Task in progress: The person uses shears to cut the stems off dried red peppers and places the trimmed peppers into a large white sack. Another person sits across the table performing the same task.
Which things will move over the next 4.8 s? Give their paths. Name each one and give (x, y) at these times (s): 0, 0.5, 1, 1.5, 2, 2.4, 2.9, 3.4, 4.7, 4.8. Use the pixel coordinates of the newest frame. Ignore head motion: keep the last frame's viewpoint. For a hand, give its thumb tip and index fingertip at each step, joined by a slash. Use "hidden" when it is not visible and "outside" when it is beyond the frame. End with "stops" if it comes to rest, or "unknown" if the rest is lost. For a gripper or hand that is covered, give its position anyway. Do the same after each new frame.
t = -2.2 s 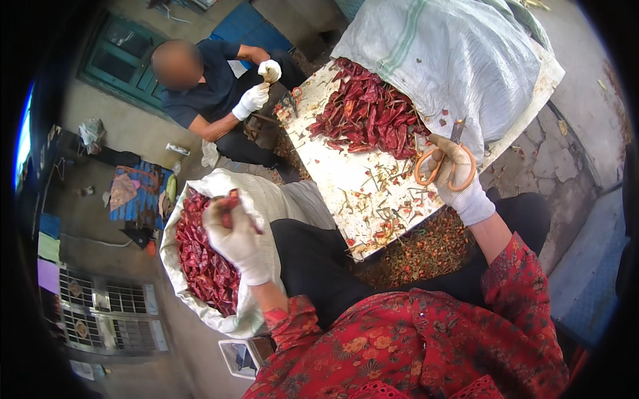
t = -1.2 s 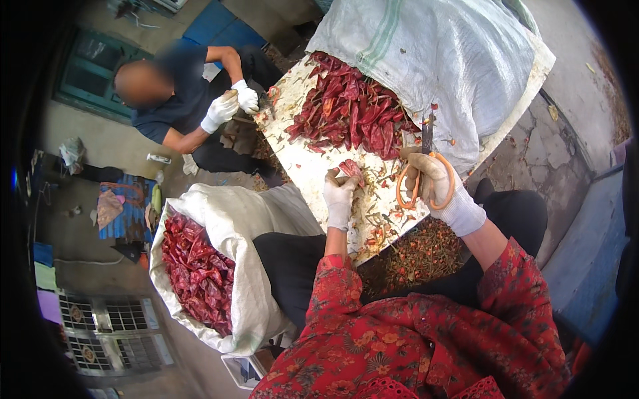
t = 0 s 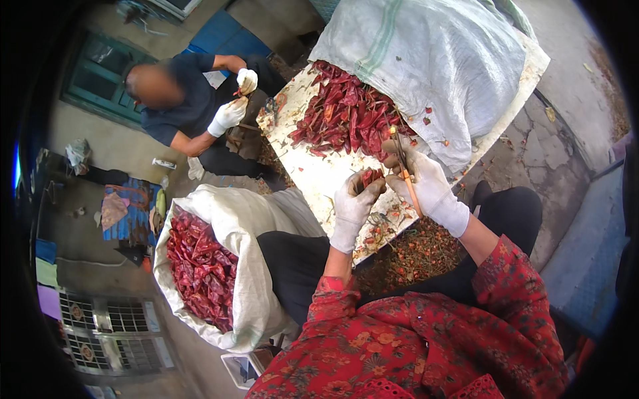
orange-handled shears: (405, 174) (405, 175) (405, 170) (412, 167) (440, 141) (426, 145) (397, 183) (396, 195) (389, 197) (388, 198)
handful of dried red peppers: (369, 179) (385, 189) (388, 205) (361, 187) (368, 169) (386, 160) (366, 178) (360, 181) (353, 190) (351, 190)
left hand: (377, 181)/(376, 173) (396, 195)/(389, 191) (382, 194)/(392, 190) (351, 178)/(359, 177) (356, 161)/(370, 155) (384, 147)/(371, 142) (365, 174)/(361, 169) (362, 178)/(360, 172) (360, 190)/(359, 185) (358, 189)/(356, 185)
right hand: (389, 177)/(389, 147) (395, 187)/(390, 165) (390, 190)/(390, 164) (394, 182)/(393, 163) (429, 138)/(423, 138) (413, 150)/(421, 141) (400, 187)/(407, 179) (387, 201)/(378, 208) (393, 199)/(389, 185) (389, 199)/(391, 190)

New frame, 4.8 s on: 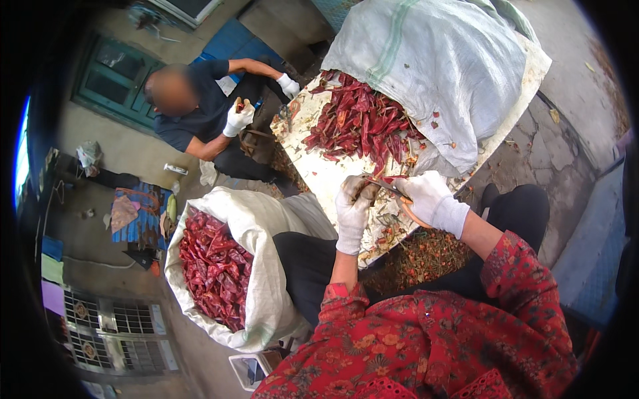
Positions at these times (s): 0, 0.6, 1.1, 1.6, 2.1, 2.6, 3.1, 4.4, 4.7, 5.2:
orange-handled shears: (400, 197) (424, 166) (411, 175) (405, 199) (402, 204) (397, 207) (437, 147) (405, 197) (441, 148) (433, 158)
handful of dried red peppers: (365, 189) (391, 184) (374, 186) (369, 191) (372, 192) (366, 196) (370, 185) (369, 189) (376, 193) (372, 152)
left hand: (372, 188)/(370, 184) (393, 186)/(384, 173) (387, 193)/(371, 180) (371, 194)/(365, 184) (373, 187)/(371, 177) (369, 196)/(365, 185) (374, 179)/(369, 171) (375, 176)/(371, 173) (377, 183)/(372, 181) (382, 148)/(371, 145)
right hand: (401, 198)/(403, 189) (414, 158)/(417, 144) (411, 174)/(412, 163) (409, 201)/(411, 193) (392, 205)/(398, 200) (402, 209)/(403, 201) (421, 145)/(420, 144) (399, 206)/(386, 210) (432, 137)/(415, 139) (427, 145)/(419, 150)

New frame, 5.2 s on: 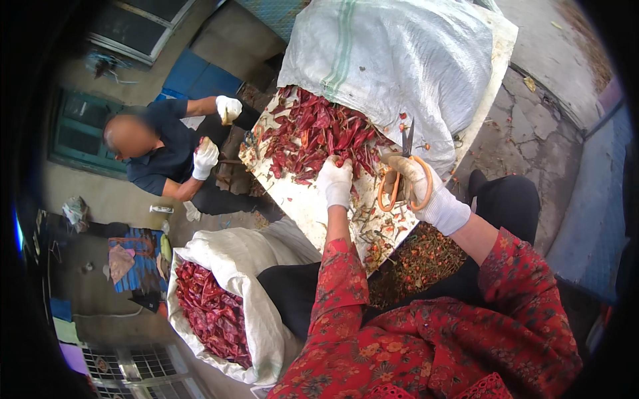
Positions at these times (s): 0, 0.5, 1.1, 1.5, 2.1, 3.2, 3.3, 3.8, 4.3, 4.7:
orange-handled shears: (405, 170) (383, 193) (379, 204) (380, 220) (380, 210) (382, 199) (397, 177) (408, 159) (388, 179) (385, 196)
handful of dried red peppers: (343, 168) (344, 190) (343, 209) (346, 218) (348, 219) (308, 225) (239, 250) hidden hidden hidden
left hand: (353, 162)/(341, 160) (346, 187)/(338, 183) (348, 206)/(339, 198) (337, 212)/(341, 199) (343, 206)/(343, 200) (306, 222)/(301, 214) (245, 247)/(239, 242) (284, 220)/(277, 214) (351, 186)/(346, 179) (343, 195)/(342, 190)
right hand: (396, 158)/(390, 163) (382, 195)/(385, 179) (388, 207)/(389, 196) (368, 227)/(368, 237) (385, 213)/(381, 199) (380, 197)/(385, 193) (388, 176)/(391, 173) (392, 164)/(387, 159) (386, 180)/(389, 170) (385, 197)/(386, 184)

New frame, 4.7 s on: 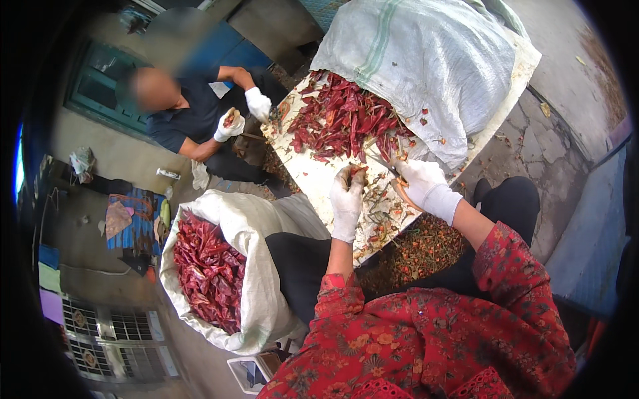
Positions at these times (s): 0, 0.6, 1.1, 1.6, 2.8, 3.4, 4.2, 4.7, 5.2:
orange-handled shears: (397, 178) (416, 159) (423, 142) (392, 173) hidden hidden (384, 187) stops
dried red pepper: (355, 172) hidden hidden hidden (173, 307) hidden hidden hidden hidden
left hand: (358, 173)/(358, 169) (402, 219)/(400, 217) (443, 212)/(439, 204) (371, 250)/(369, 243) (177, 304)/(163, 308) (174, 255)/(159, 250) (199, 233)/(189, 224) (303, 268)/(297, 258) (299, 261)/(298, 252)
right hand: (398, 178)/(399, 168) (411, 158)/(411, 143) (417, 142)/(420, 126) (399, 183)/(397, 162) (204, 189)/(207, 180) (220, 195)/(224, 188) (511, 131)/(507, 125) (529, 131)/(525, 120) (523, 126)/(518, 118)

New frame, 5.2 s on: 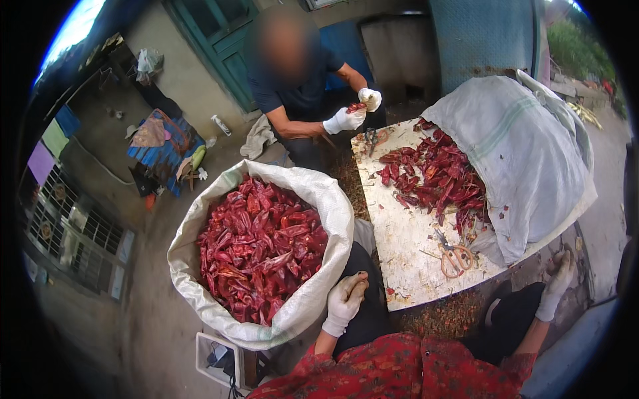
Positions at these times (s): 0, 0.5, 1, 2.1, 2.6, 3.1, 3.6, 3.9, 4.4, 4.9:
white sack with green stripe: (514, 155) (514, 155) (514, 155) (531, 141) (527, 134) (529, 137) (526, 130) (529, 134) (541, 140) (542, 142)
heap of stemmed red peppers: hidden hidden hidden (516, 185) (494, 182) (461, 169) (469, 168) (469, 168) (483, 177) (483, 181)
left hand: (361, 285)/(365, 277) (362, 287)/(365, 278) (411, 281)/(412, 267) (503, 188)/(504, 179) (504, 154)/(500, 136) (453, 157)/(445, 146) (536, 188)/(537, 174) (528, 187)/(528, 175) (486, 193)/(495, 183) (522, 215)/(523, 202)
right hand: (569, 253)/(567, 245) (563, 250)/(560, 243) (540, 225)/(543, 216) (554, 179)/(557, 173) (544, 174)/(546, 169) (545, 181)/(546, 176) (547, 185)/(547, 181) (546, 187)/(548, 181) (539, 182)/(540, 180) (538, 190)/(540, 185)

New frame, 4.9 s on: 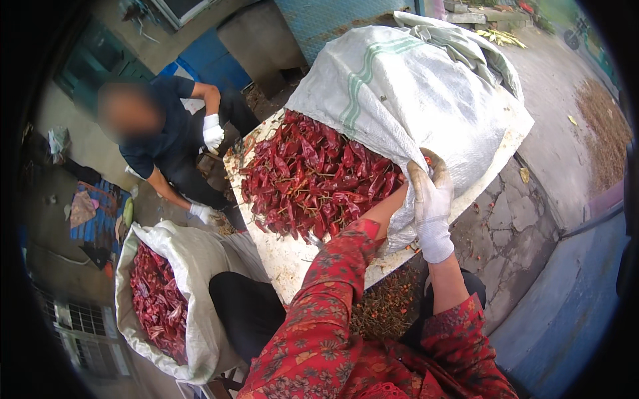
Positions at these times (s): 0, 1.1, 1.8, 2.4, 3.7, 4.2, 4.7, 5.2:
white sack with green stripe: (404, 95) (399, 120) (373, 134) (323, 154) stops
dried red pepper: hidden hidden hidden hidden (298, 272) (232, 244) (279, 251) (295, 269)
left hand: (422, 182)/(420, 165) (390, 189)/(394, 176) (313, 209)/(309, 181) (259, 232)/(258, 227) (300, 284)/(300, 271) (236, 248)/(243, 235) (280, 253)/(280, 237) (304, 279)/(307, 258)
right hand: (411, 164)/(419, 153) (415, 163)/(424, 151) (421, 185)/(430, 166) (374, 272)/(375, 264) (299, 259)/(300, 260) (314, 285)/(319, 268) (304, 259)/(314, 244) (298, 272)/(300, 260)

